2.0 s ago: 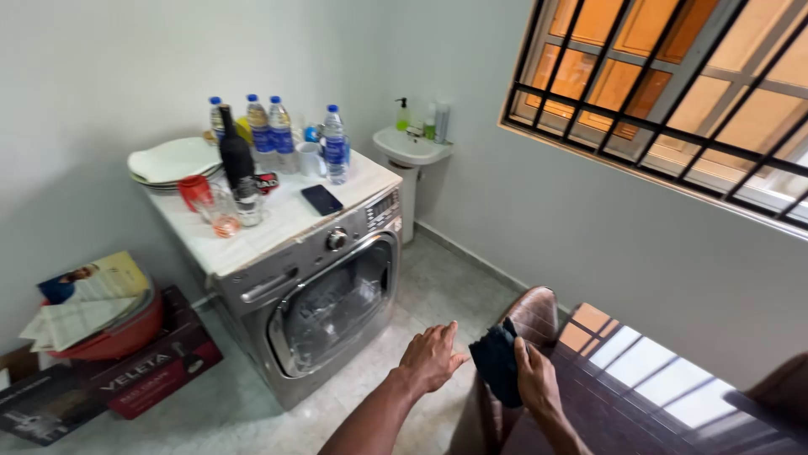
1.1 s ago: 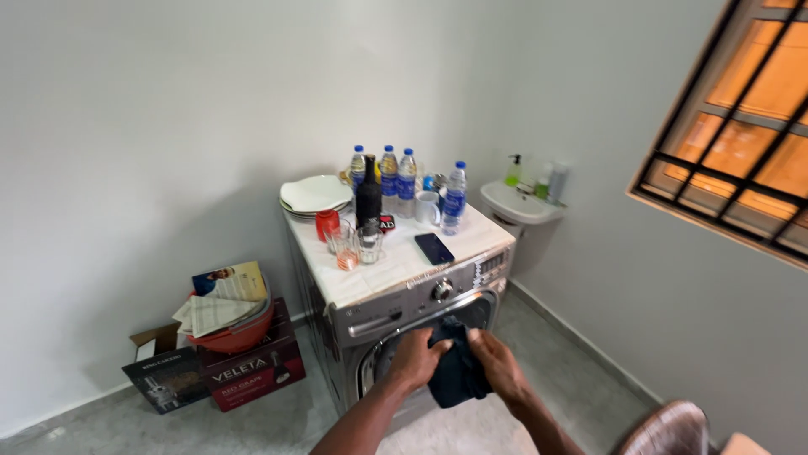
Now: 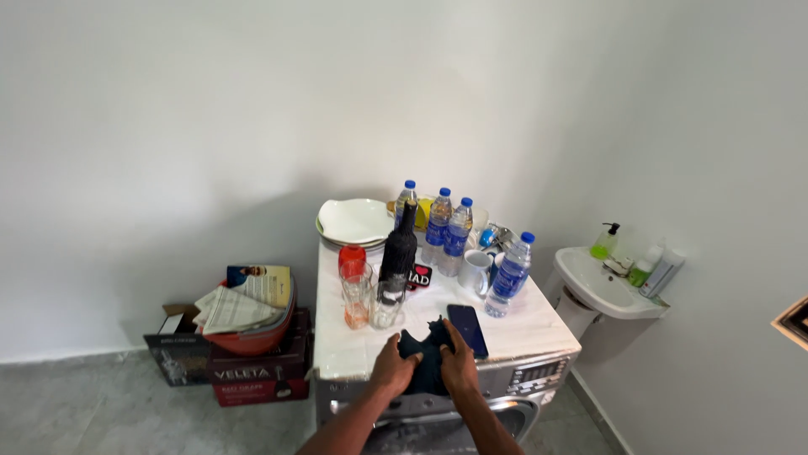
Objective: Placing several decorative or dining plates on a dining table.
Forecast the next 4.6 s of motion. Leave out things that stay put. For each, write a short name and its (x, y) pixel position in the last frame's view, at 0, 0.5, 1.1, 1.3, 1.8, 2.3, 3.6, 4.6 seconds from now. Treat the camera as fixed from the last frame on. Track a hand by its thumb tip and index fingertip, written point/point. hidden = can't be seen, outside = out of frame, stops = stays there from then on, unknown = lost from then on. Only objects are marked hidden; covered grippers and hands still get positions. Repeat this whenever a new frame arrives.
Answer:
dark cloth: (425, 359) (421, 328) (416, 312) (393, 296) stops
white wavy-edged plate: (355, 219) (355, 219) (355, 219) (355, 219) (355, 219) (355, 219) (342, 216) (338, 218)
left hand: (420, 355)/(396, 332) (418, 362)/(406, 328) (408, 322)/(412, 307) (402, 283)/(411, 278) (345, 224)/(347, 220) (318, 212)/(316, 201) (315, 201)/(311, 193) (319, 193)/(317, 191)
right hand: (443, 348)/(446, 319) (438, 314)/(441, 296) (421, 296)/(426, 289) (418, 274)/(423, 274) (359, 231)/(362, 228) (328, 206)/(337, 204) (372, 231)/(388, 240) (365, 223)/(364, 231)

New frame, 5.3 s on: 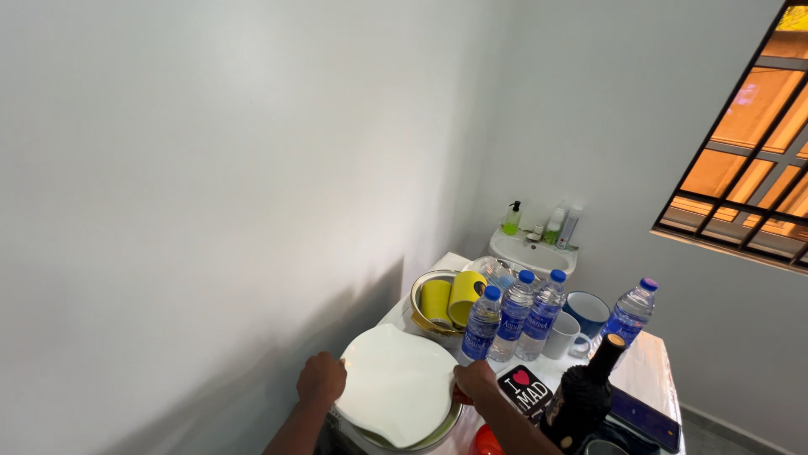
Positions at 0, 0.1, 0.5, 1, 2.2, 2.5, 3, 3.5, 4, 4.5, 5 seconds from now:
white wavy-edged plate: (395, 383) (392, 383) (370, 370) (415, 346) (783, 401) outside outside outside outside outside hidden
left hand: (344, 361)/(330, 369) (338, 357)/(325, 366) (319, 340)/(305, 359) (356, 318)/(366, 327) (657, 334)/(653, 341) (781, 370)/(774, 373) outside outside outside outside unknown
right hand: (455, 366)/(457, 378) (452, 366)/(459, 378) (439, 346)/(435, 362) (508, 312)/(505, 338) outside outside outside outside unknown

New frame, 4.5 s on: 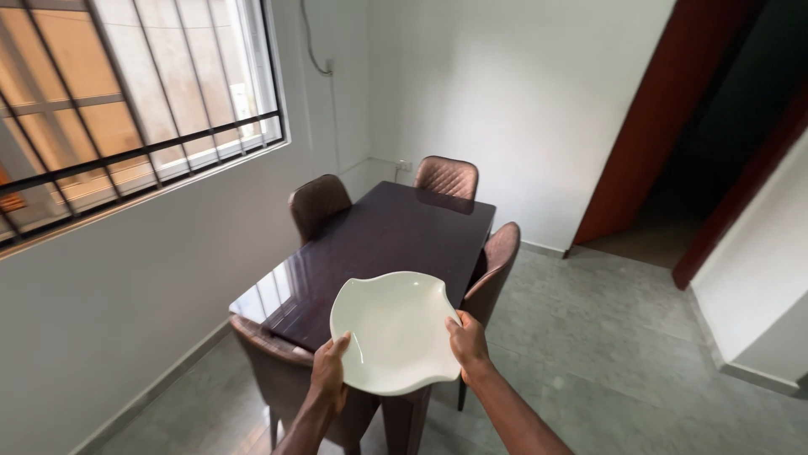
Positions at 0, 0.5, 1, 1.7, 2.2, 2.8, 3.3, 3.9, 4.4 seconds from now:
white wavy-edged plate: (394, 332) (460, 287) (477, 266) (463, 234) (450, 220) (444, 210) (440, 204) (435, 213) (434, 217)
left hand: (347, 335)/(360, 334) (410, 292)/(413, 307) (422, 277)/(425, 292) (420, 250)/(423, 263) (411, 234)/(416, 242) (412, 231)/(415, 238) (413, 235)/(415, 239) (410, 247)/(410, 249) (409, 252)/(407, 255)
right hand: (449, 316)/(443, 315) (492, 281)/(484, 279) (500, 262)/(493, 263) (488, 239)/(482, 238) (472, 229)/(468, 229) (458, 222)/(455, 221) (446, 219)/(442, 220) (439, 229)/(435, 230) (438, 232)/(436, 233)

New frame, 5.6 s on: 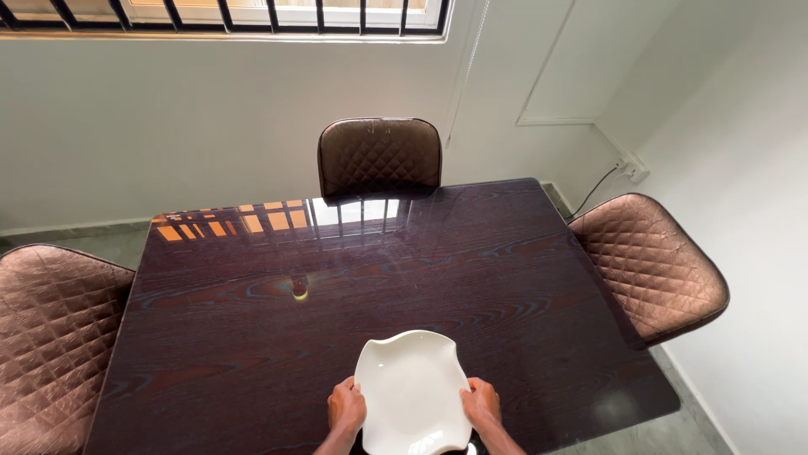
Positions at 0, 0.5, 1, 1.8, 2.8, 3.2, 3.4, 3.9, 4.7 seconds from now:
white wavy-edged plate: (413, 394) (411, 402) (413, 416) (413, 416) hidden hidden hidden hidden hidden
left hand: (355, 383)/(359, 378) (368, 395)/(364, 393) (341, 395)/(332, 369) (196, 431)/(182, 389) outside outside outside outside unknown
right hand: (463, 391)/(463, 387) (460, 394)/(468, 387) (425, 369)/(447, 349) (276, 389)/(303, 357) outside outside outside outside outside

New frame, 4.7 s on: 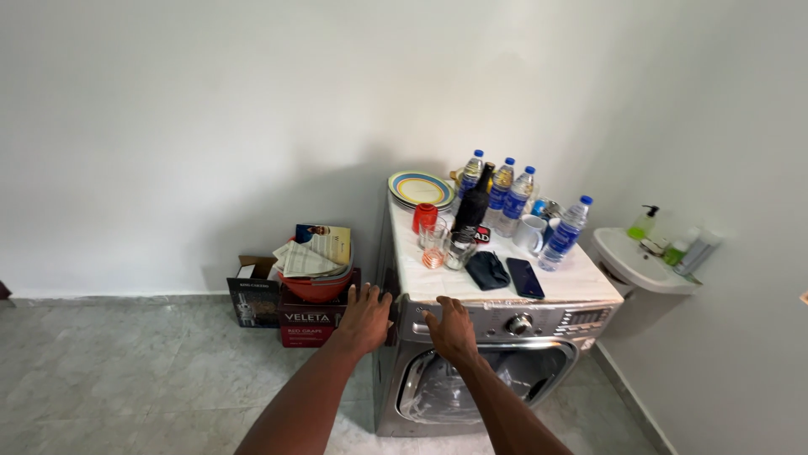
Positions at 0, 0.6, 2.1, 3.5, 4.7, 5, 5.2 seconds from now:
round plate with colorful rings: (420, 190) (420, 190) (406, 164) (409, 190) stops
left hand: (389, 323)/(386, 293) (363, 257)/(362, 232) (381, 165)/(384, 146) (395, 163)/(394, 163) (398, 166)/(391, 166) (396, 160)/(391, 161) (394, 158)/(389, 162)
right hand: (425, 314)/(440, 299) (381, 248)/(391, 238) (425, 159)/(432, 168) (431, 186)/(439, 195) (421, 183)/(426, 196) (421, 182)/(429, 188) (420, 181)/(429, 188)

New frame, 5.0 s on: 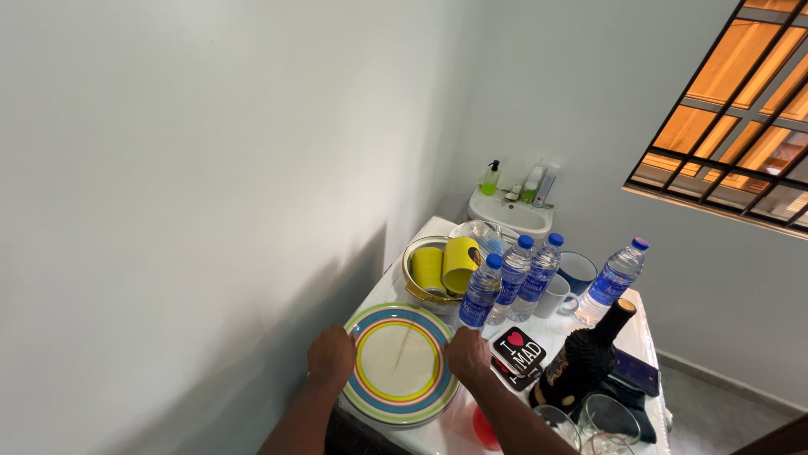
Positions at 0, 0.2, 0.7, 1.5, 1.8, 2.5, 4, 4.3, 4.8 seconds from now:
round plate with colorful rings: (398, 361) (400, 363) (400, 359) (399, 339) (447, 338) (651, 388) outside outside outside
left hand: (355, 335)/(341, 342) (354, 338)/(344, 346) (353, 331)/(336, 337) (324, 300)/(332, 314) (360, 288)/(373, 304) (553, 311)/(558, 323) outside outside outside
right hand: (443, 346)/(458, 345) (444, 348)/(459, 346) (444, 348)/(465, 354) (461, 314)/(474, 328) (519, 315)/(530, 327) (752, 372)/(760, 383) outside outside outside

